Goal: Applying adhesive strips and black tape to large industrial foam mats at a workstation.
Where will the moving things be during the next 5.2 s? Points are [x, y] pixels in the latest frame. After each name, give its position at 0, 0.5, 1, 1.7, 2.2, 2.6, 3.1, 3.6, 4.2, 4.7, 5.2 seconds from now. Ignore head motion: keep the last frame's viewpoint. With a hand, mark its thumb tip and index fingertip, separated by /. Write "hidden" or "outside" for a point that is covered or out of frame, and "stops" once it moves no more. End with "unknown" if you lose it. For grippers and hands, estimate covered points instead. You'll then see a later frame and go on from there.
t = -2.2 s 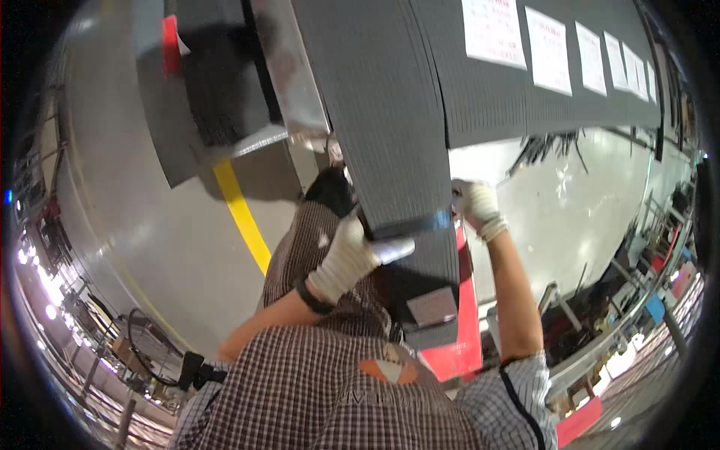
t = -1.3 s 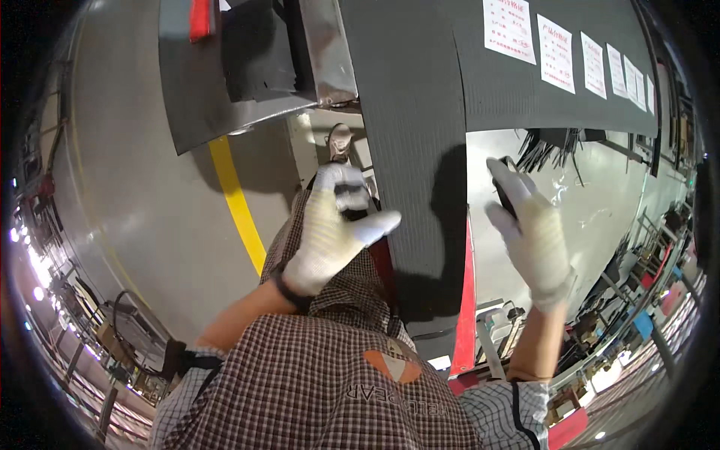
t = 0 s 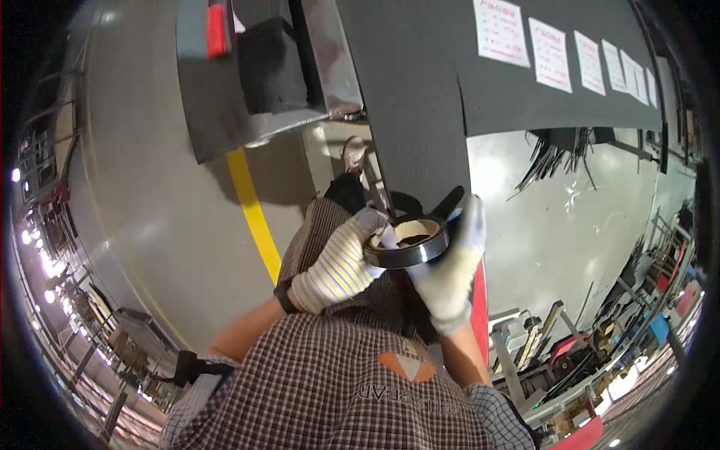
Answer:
black tape roll: [406, 242] [478, 194] [479, 181] [487, 196] [486, 193] [489, 192] [480, 219] [489, 194] [480, 206] [411, 208] [490, 186]
bundle of black foam strips: [414, 146] [420, 170] [418, 180] [433, 241] [438, 238] [440, 250] [434, 253] [434, 253] [432, 237] [447, 227] [437, 267]
left hand: [379, 253]/[380, 229] [421, 248]/[409, 206] [426, 224]/[406, 175] [409, 281]/[380, 246] [423, 273]/[397, 251] [418, 222]/[378, 189] [407, 277]/[393, 245] [391, 219]/[391, 217] [409, 184]/[410, 182] [394, 200]/[425, 180] [459, 190]/[475, 183]
right hand: [404, 250]/[472, 196] [474, 203]/[477, 200] [439, 178]/[464, 172] [437, 230]/[470, 210] [441, 231]/[468, 202] [436, 233]/[472, 211] [451, 267]/[438, 238] [467, 208]/[474, 190] [404, 253]/[467, 214] [396, 273]/[432, 227] [490, 196]/[493, 197]

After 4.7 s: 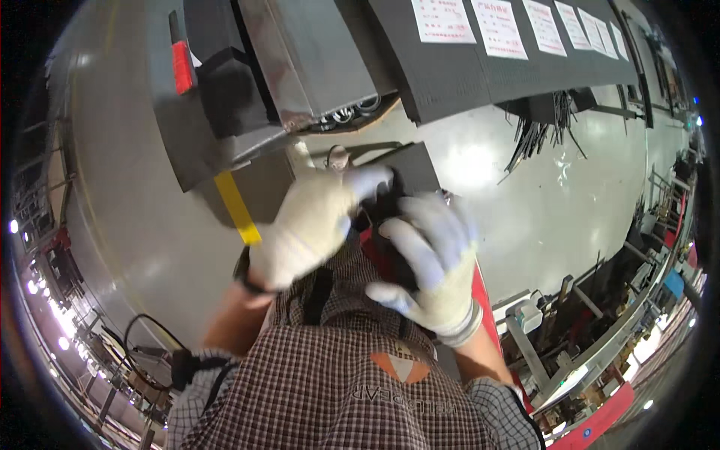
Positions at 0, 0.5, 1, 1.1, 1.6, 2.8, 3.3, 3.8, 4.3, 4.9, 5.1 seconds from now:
black tape roll: [382, 202] [468, 169] [507, 225] [509, 242] [494, 284] [506, 253] [494, 259] [517, 168] [544, 170] [506, 160] [507, 167]
bundle of black foam strips: [414, 214] [427, 258] [413, 261] [413, 261] [421, 254] [294, 4] stops
bundle of black foam strips: [433, 39] [433, 39] [433, 39] [433, 39] [433, 39] [433, 39] outside [446, 12] [455, 62] [439, 80] [439, 80]
long metal bar: [273, 62] [273, 62] outside outside outside stops
left hand: [365, 197]/[391, 173] [431, 178]/[447, 168] [351, 80]/[281, 42] [382, 82]/[309, 37] [396, 205]/[372, 174] [338, 139]/[367, 130] [406, 82]/[392, 80] [438, 141]/[417, 123] [447, 199]/[422, 166] [415, 192]/[408, 172] [428, 174]/[423, 160]
right hand: [372, 266]/[398, 216] [469, 179]/[473, 181] [497, 221]/[497, 223] [500, 238]/[499, 241] [465, 311]/[481, 288] [479, 249]/[484, 249] [495, 253]/[494, 262] [500, 172]/[495, 171] [512, 192]/[517, 174] [493, 169]/[494, 160] [482, 179]/[517, 133]

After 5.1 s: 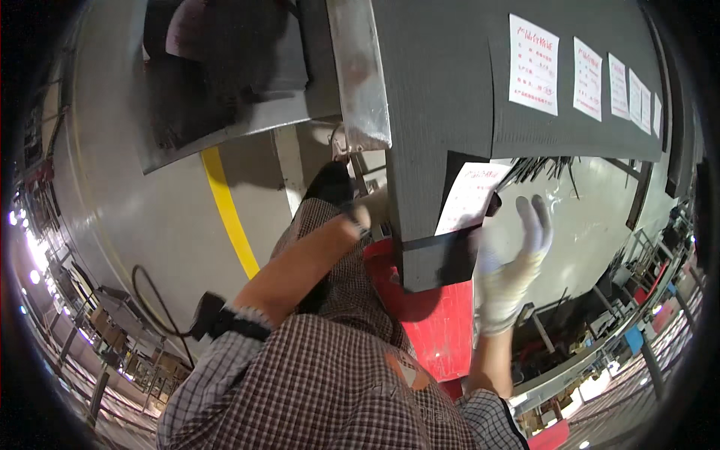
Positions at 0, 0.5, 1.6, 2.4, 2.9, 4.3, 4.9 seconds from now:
black tape roll: [493, 204] [395, 257] [492, 189] [505, 209] hidden [495, 178] [453, 294]
bundle of black foam strips: [439, 118] [432, 117] [427, 148] [444, 149] [445, 154] [429, 168] [440, 169]
left hand: [407, 189]/[406, 172] [374, 261]/[372, 240] [425, 233]/[416, 194] [382, 227]/[377, 223] [395, 179]/[402, 177] [423, 230]/[409, 197] [378, 321]/[371, 313]
right hand: [457, 230]/[512, 194] [395, 258]/[475, 204] [466, 198]/[477, 197] [481, 237]/[496, 219] [401, 250]/[473, 216] [463, 202]/[480, 197] [459, 319]/[465, 294]

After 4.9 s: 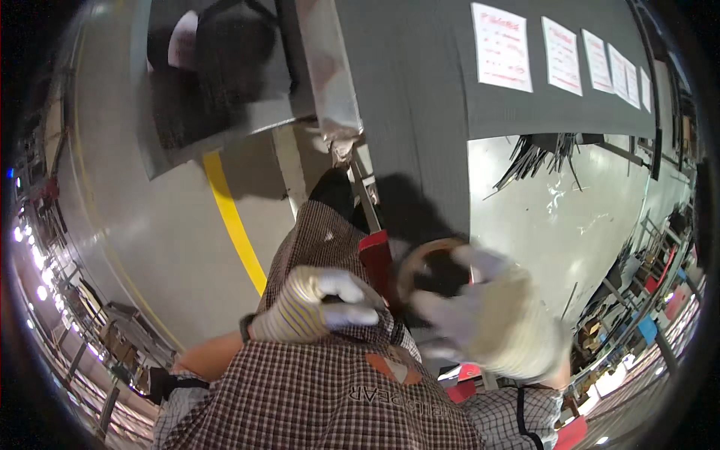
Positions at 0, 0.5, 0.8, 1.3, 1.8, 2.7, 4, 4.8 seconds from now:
black tape roll: [439, 276] [493, 195] [340, 212] [428, 247] [471, 160] [493, 236] [486, 236] [474, 211]
bundle of black foam strips: [416, 157] [416, 157] [415, 157] [414, 143] [417, 166] [428, 264] [426, 265] [427, 238]
left hand: [369, 310]/[362, 303] [412, 189]/[412, 180] [358, 210]/[364, 198] [408, 229]/[407, 201] [398, 186]/[395, 164] [408, 299]/[393, 275] [397, 293]/[384, 264] [389, 224]/[390, 194]
right hand: [447, 301]/[451, 276] [414, 248]/[485, 197] [389, 244]/[455, 204] [422, 271]/[424, 247] [463, 178]/[465, 162] [456, 255]/[476, 229] [457, 269]/[458, 228] [387, 259]/[463, 218]

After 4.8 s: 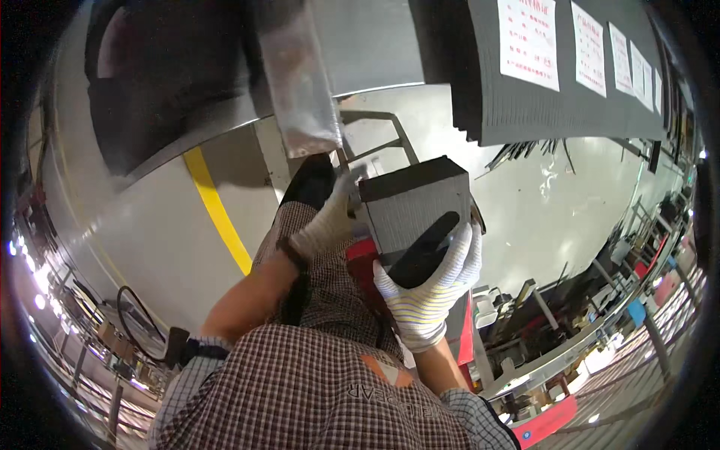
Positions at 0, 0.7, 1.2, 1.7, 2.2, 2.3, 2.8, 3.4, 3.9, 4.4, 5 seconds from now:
black tape roll: [477, 218] [354, 281] [498, 225] [495, 212] [484, 266] [479, 272] [461, 337] [476, 213] [468, 281] [498, 263] [504, 125]
bundle of black foam strips: [422, 242] [409, 232] [419, 273] [412, 265] [412, 265] [412, 265] [404, 207] [319, 100] outside stops
bundle of black foam strips: [520, 56] [520, 56] [520, 56] [520, 56] [520, 56] [520, 56] [520, 56] [520, 56] [520, 56] outside [513, 4]
long metal bar: [296, 77] [296, 77] [296, 77] outside outside outside stops
left hand: [379, 220]/[380, 187] [337, 283]/[346, 251] [456, 205]/[477, 191] [367, 86]/[286, 4] [445, 109]/[378, 21] [413, 163]/[355, 100] [353, 227]/[388, 206] [357, 265]/[383, 217] [472, 132]/[444, 99] [449, 75]/[432, 65] [478, 149]/[457, 127]
right hand: [379, 268]/[465, 228] [387, 264]/[466, 215] [457, 258]/[459, 239] [490, 210]/[490, 208] [470, 277]/[476, 262] [451, 300]/[471, 269] [425, 359]/[446, 329] [387, 293]/[439, 236] [466, 272]/[464, 280] [502, 252]/[498, 254] [547, 95]/[532, 95]

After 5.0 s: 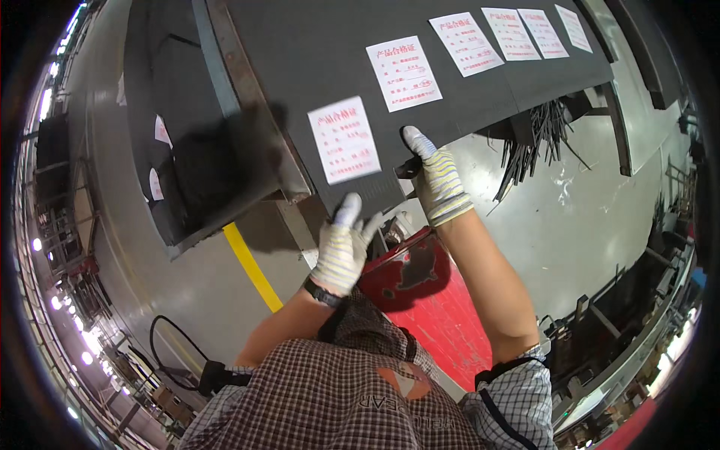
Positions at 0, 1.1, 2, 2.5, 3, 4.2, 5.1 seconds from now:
black tape roll: [409, 168] [456, 201] [367, 266] [456, 211] [431, 181] [486, 201] [445, 209]
bundle of black foam strips: [315, 96] [357, 150] [357, 150] [355, 148] [365, 179] [368, 175] [371, 183]
left hand: [352, 202]/[351, 189] [377, 248]/[373, 230] [369, 263]/[368, 237] [390, 240]/[383, 218] [380, 232]/[377, 208] [413, 235]/[411, 209] [402, 270]/[387, 233]
right hand: [405, 130]/[408, 133] [438, 215]/[441, 199] [357, 291]/[365, 257] [446, 204]/[441, 202] [402, 194]/[429, 199] [381, 278]/[416, 220] [430, 219]/[431, 213]

